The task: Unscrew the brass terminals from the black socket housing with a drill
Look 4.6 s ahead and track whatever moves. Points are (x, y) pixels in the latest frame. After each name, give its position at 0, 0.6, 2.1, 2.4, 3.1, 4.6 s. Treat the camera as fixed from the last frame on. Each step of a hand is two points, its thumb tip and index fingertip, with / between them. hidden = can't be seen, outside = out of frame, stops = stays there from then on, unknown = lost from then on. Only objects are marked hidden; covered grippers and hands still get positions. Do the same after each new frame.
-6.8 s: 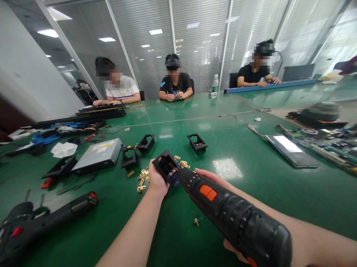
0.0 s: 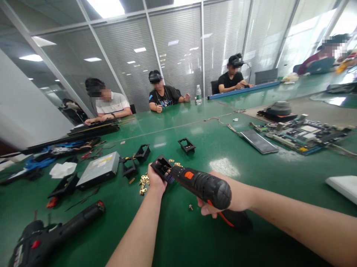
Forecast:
black and orange cordless drill: (205, 190) (204, 190) (209, 179) (209, 184) (208, 191) (210, 187)
right hand: (203, 227)/(204, 207) (203, 228)/(202, 201) (212, 213)/(202, 201) (212, 226)/(208, 203) (206, 226)/(208, 214) (209, 225)/(213, 211)

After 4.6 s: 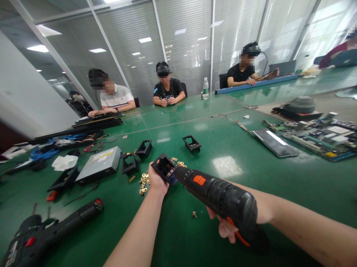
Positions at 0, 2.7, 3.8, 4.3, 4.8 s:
black and orange cordless drill: (220, 197) (224, 215) hidden hidden hidden
black socket housing with brass terminals: (166, 169) (171, 174) stops
left hand: (157, 160)/(167, 159) (164, 159)/(171, 158) (167, 161)/(170, 160) stops
right hand: (221, 250)/(223, 226) (196, 223)/(187, 216) unknown

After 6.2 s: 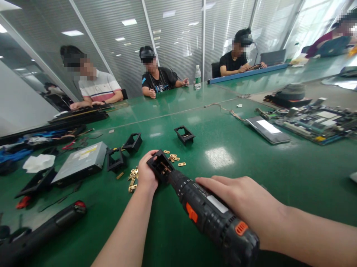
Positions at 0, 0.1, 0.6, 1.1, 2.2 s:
right hand: (216, 225)/(197, 193) (215, 225)/(195, 192) (213, 216)/(192, 186) (210, 201)/(193, 183) (221, 218)/(196, 189)

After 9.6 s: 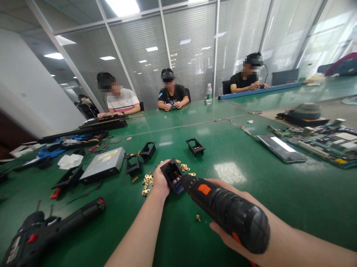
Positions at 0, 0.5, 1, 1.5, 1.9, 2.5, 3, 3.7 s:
right hand: (216, 233)/(196, 188) (220, 226)/(199, 187) (218, 230)/(199, 188) (219, 231)/(204, 183) (215, 232)/(202, 183) (219, 233)/(202, 185) (215, 234)/(202, 184) (217, 226)/(206, 183)

